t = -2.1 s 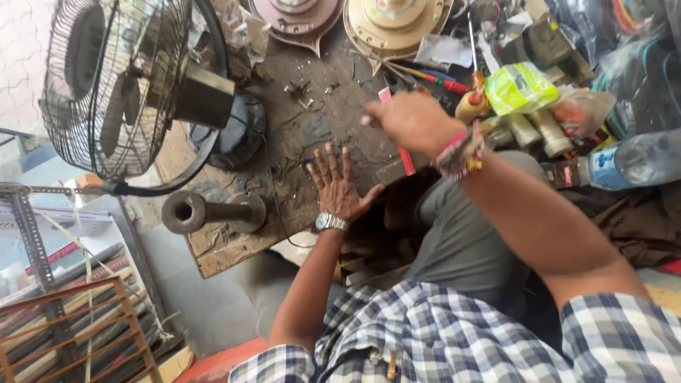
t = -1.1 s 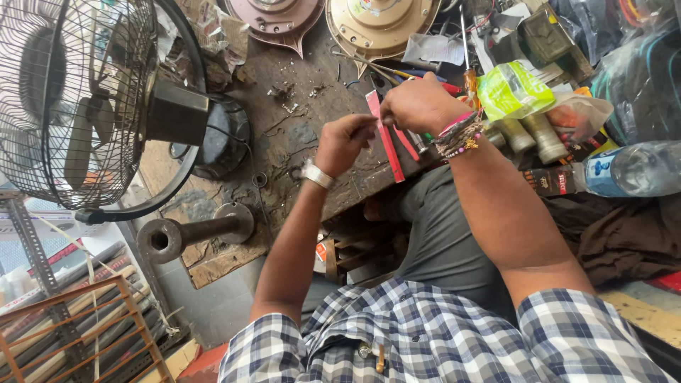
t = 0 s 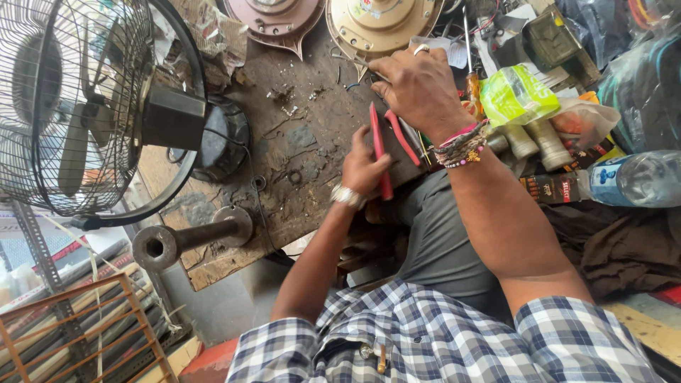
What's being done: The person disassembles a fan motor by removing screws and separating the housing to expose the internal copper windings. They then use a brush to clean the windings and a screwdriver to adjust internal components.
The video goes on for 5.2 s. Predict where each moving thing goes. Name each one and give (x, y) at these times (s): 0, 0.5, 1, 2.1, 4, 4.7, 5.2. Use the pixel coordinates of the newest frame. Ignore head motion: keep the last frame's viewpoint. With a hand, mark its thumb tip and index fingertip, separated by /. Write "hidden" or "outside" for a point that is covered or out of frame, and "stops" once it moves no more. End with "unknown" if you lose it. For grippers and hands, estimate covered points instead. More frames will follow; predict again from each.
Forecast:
red flat chisel: (380, 151) hidden hidden (261, 189) hidden hidden hidden
pale pink fan motor: (272, 11) (272, 11) (272, 11) (272, 11) hidden outside outside
left hand: (387, 160)/(366, 128) (345, 249)/(338, 264) (359, 237)/(354, 242) (271, 208)/(262, 208) unknown

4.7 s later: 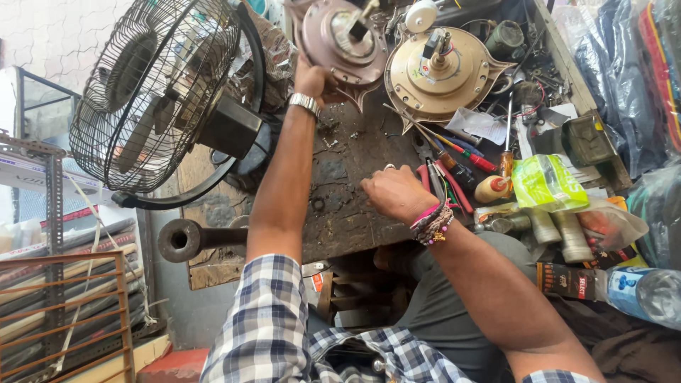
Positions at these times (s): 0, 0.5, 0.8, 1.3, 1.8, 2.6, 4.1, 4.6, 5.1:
pale pink fan motor: (344, 43) (347, 129) stops
maroon fan motor with capacitor: hidden hidden outside hidden hidden (361, 118) (376, 199) stops
left hand: (330, 73)/(323, 50) (313, 61)/(319, 68) outside outside outside (327, 138)/(329, 140) (355, 236)/(349, 234) stops
right hand: (372, 200)/(374, 191) (375, 197)/(376, 191) (374, 195)/(374, 190) (383, 189)/(375, 175) (393, 183)/(388, 175) (438, 145)/(450, 141) (420, 173)/(427, 160) (417, 176)/(425, 159) (417, 178)/(424, 161)

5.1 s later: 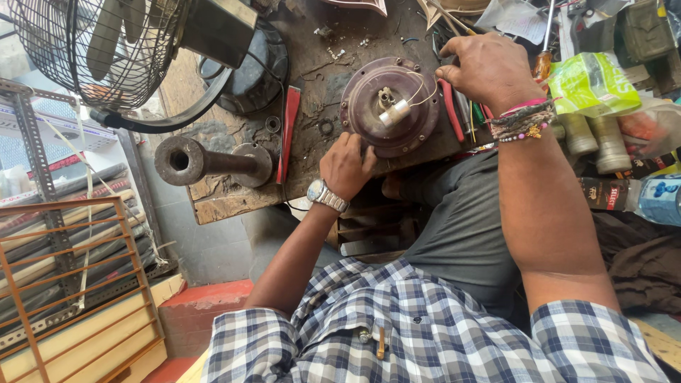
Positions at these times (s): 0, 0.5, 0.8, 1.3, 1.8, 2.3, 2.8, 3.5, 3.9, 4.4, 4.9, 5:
left hand: (373, 148)/(361, 146) (373, 146)/(360, 143) (373, 146)/(360, 144) (375, 147)/(363, 145) (374, 149)/(363, 147) (375, 147)/(363, 146) (376, 147)/(362, 145) (376, 151)/(365, 148) (371, 142)/(361, 148) (313, 143)/(305, 144) (329, 133)/(320, 123) (328, 135)/(319, 122)
right hand: (437, 74)/(445, 54) (436, 75)/(445, 55) (436, 77)/(444, 56) (436, 79)/(443, 59) (435, 81)/(441, 60) (435, 84)/(441, 62) (435, 85)/(441, 62) (435, 86)/(439, 62) (435, 88)/(440, 63) (435, 82)/(440, 59) stops

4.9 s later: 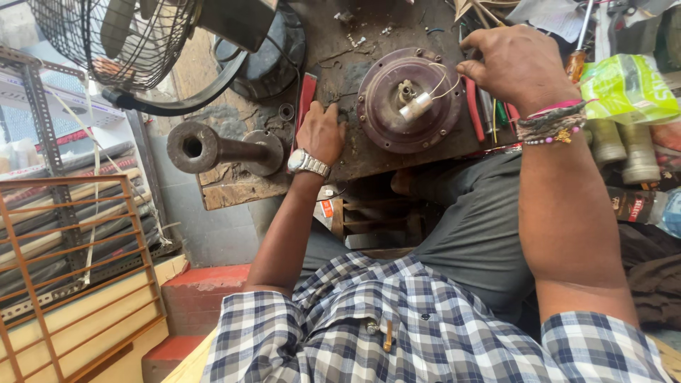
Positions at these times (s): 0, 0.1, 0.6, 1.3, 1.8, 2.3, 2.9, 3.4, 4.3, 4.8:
maroon fan motor with capacitor: (410, 100) (410, 100) (410, 100) (410, 100) (410, 100) (415, 97) (374, 70) (407, 61) (405, 83) (402, 83)
long screwdriver with red, green and yellow handle: (547, 19) (547, 19) (547, 19) (547, 19) (547, 19) (547, 19) (547, 19) (547, 19) (547, 19) (523, 19)
left hand: (344, 122)/(335, 111) (343, 123)/(334, 109) (342, 120)/(330, 108) (380, 42)/(372, 12) (379, 104)/(361, 79) (408, 93)/(404, 76) (318, 52)/(329, 60) (352, 43)/(357, 54) (404, 71)/(394, 63) (405, 71)/(399, 59)
right hand: (458, 69)/(467, 47) (457, 70)/(466, 45) (458, 71)/(466, 48) (456, 73)/(464, 48) (453, 67)/(460, 44) (451, 64)/(458, 44) (435, 54)/(436, 30) (430, 54)/(438, 16) (536, 38)/(537, 33) (520, 37)/(533, 24)

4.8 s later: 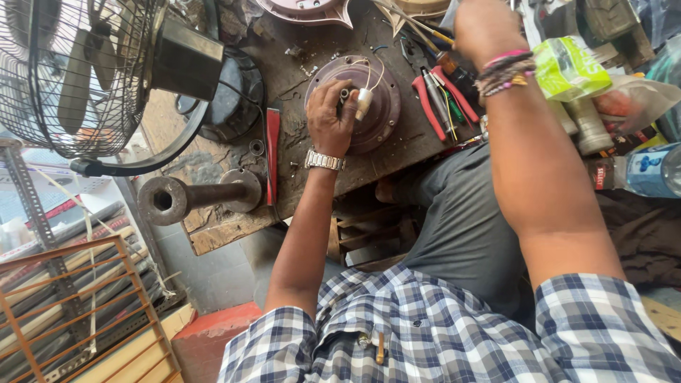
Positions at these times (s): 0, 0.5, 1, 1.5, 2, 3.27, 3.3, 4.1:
maroon fan motor with capacitor: (353, 104) (356, 99) (359, 82) (362, 79) (359, 82) (359, 104) stops
long screwdriver with red, green and yellow handle: (436, 34) (437, 94) (438, 201) (447, 179) (447, 174) (426, 182) (426, 181) (433, 188)
left hand: (355, 93)/(348, 82) (356, 70)/(343, 79) (347, 26)/(341, 34) (349, 27)/(342, 33) (351, 28)/(343, 30) (427, 114)/(431, 102) (442, 123)/(447, 114) (473, 106)/(471, 92)
right hand: (460, 40)/(469, 26) (446, 22)/(448, 19) (459, 221)/(464, 190) (470, 197)/(474, 176) (474, 189)/(475, 166) (445, 201)/(430, 177) (448, 201)/(430, 176) (452, 194)/(452, 183)

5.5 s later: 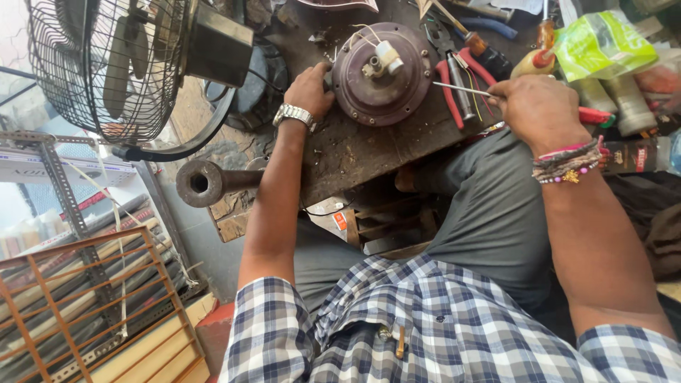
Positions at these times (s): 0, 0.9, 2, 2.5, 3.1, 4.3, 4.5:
long screwdriver with red, green and yellow handle: (511, 99) (521, 97) (524, 93) (525, 95) (524, 97) (533, 98) (530, 94)
small green screwdriver: hidden hidden (315, 74) (337, 53) (303, 80) (309, 103) (289, 86)
left hand: (329, 91)/(328, 67) (332, 81)/(340, 57) (300, 83)/(306, 75) (326, 55)/(330, 52) (309, 76)/(301, 77) (316, 85)/(312, 90) (303, 76)/(300, 82)
right hand: (490, 100)/(494, 91) (502, 99)/(508, 89) (507, 96)/(511, 86) (506, 97)/(509, 88) (506, 98)/(509, 88) (516, 98)/(514, 89) (516, 96)/(514, 85)

